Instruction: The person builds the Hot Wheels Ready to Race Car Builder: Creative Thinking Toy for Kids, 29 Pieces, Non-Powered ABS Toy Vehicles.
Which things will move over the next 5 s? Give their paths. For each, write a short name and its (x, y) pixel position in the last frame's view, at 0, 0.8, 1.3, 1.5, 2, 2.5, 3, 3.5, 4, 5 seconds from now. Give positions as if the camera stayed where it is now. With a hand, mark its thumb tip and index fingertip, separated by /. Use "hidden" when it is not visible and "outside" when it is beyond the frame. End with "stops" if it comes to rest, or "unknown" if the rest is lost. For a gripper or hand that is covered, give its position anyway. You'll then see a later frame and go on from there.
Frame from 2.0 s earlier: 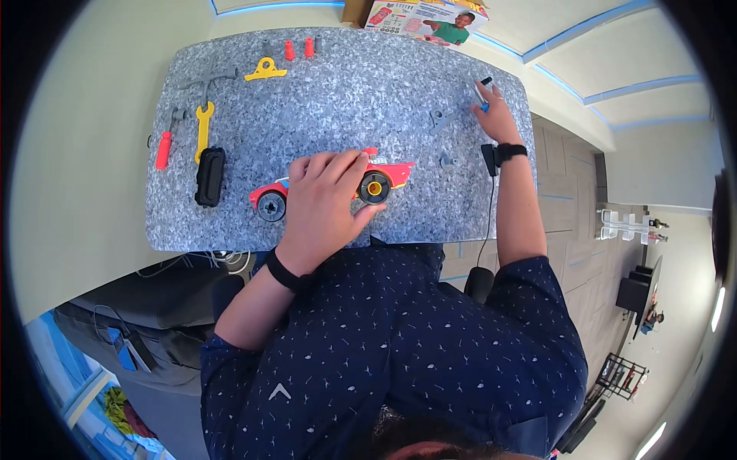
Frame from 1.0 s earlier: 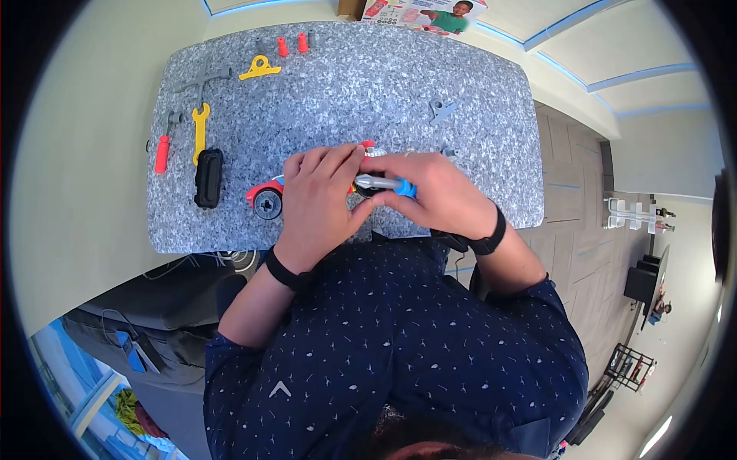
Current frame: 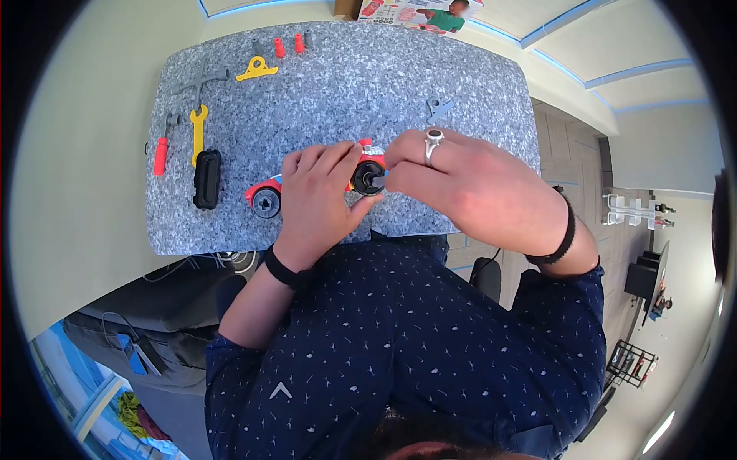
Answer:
red toy race car with yellow underside: (327, 179) (328, 180) (327, 179) (327, 180) (328, 179) (328, 180) (328, 180) (327, 181) (329, 180) (349, 156)
blue-handled toy screwdriver: (397, 179) (397, 179) (397, 179) (396, 179) (393, 180) hidden hidden hidden (488, 91) (424, 162)
left hand: (375, 196)/(359, 150) (373, 197)/(359, 150) (370, 195)/(360, 149) (369, 196)/(360, 151) (369, 196)/(359, 150) (369, 196)/(359, 150) (368, 196)/(357, 150) (374, 197)/(359, 151) (357, 195)/(355, 146) (361, 179)/(374, 163)
right hand: (423, 193)/(403, 178) (409, 191)/(402, 175) (406, 199)/(397, 175) (401, 186)/(392, 163) (407, 192)/(399, 169) (406, 187)/(402, 166) (405, 196)/(411, 184) (404, 193)/(403, 186) (503, 109)/(502, 90) (405, 168)/(418, 159)

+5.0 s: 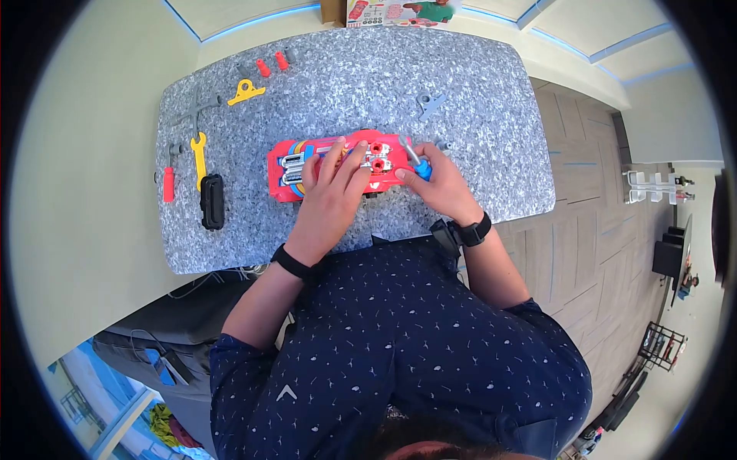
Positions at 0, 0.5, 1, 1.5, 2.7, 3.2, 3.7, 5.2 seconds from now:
red toy race car with yellow underside: (340, 166) (342, 163) (347, 126) (281, 122) (305, 133) (306, 134) (276, 144) (274, 130)
blue-handled toy screwdriver: (418, 162) (442, 97) (448, 99) (467, 103) (447, 154) (396, 202) (382, 227) (408, 173)
gray bumper piece with ring: (431, 105) (428, 104) (439, 108) (414, 121) (359, 194) (362, 194) (333, 184) (342, 177)
gray toy bolt: (444, 147) (444, 147) (444, 147) hidden (436, 164) (352, 266) hidden (336, 174)
left hand: (353, 188)/(364, 171) (320, 200)/(332, 137) (330, 177)/(314, 121) (282, 150)/(286, 124) (348, 191)/(314, 142) (353, 191)/(317, 148) (315, 181)/(291, 147) (336, 180)/(293, 143)
right hand: (398, 171)/(411, 160) (426, 109)/(437, 89) (435, 116)/(447, 95) (425, 123)/(429, 105) (440, 159)/(440, 142) (376, 202)/(364, 198) (369, 239)/(357, 224) (393, 193)/(385, 150)

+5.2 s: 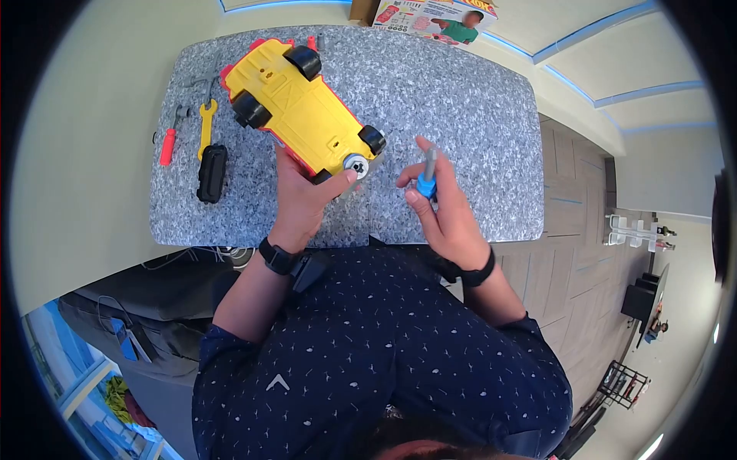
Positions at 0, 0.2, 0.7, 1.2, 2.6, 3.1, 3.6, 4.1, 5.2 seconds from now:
red toy race car with yellow underside: (301, 110) (296, 108) (301, 108) (304, 109) (304, 108) (307, 110) (329, 108) (372, 148) (375, 110)
blue-handled toy screwdriver: (427, 179) (412, 190) (410, 188) (401, 193) (397, 194) (399, 193) (396, 196) (465, 190) (459, 119)
left hand: (354, 173)/(315, 128) (353, 172)/(306, 125) (358, 180)/(303, 125) (353, 183)/(303, 126) (354, 183)/(301, 125) (335, 160)/(298, 120) (351, 174)/(323, 131) (315, 154)/(338, 111) (336, 136)/(346, 95)
right hand: (408, 196)/(410, 153) (412, 199)/(411, 168) (411, 199)/(402, 182) (400, 199)/(411, 175) (394, 204)/(405, 176) (388, 203)/(400, 186) (385, 197)/(391, 200) (451, 169)/(435, 161) (449, 123)/(462, 115)

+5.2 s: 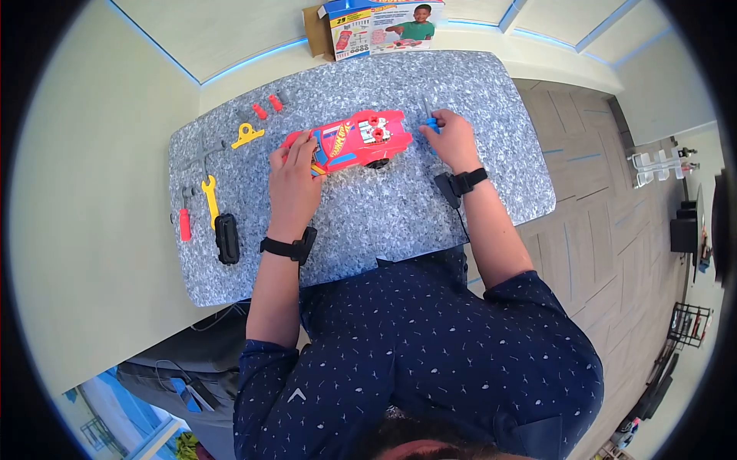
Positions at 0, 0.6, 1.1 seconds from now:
left hand: (320, 178)/(314, 140) (315, 185)/(301, 144) (242, 229)/(214, 202)

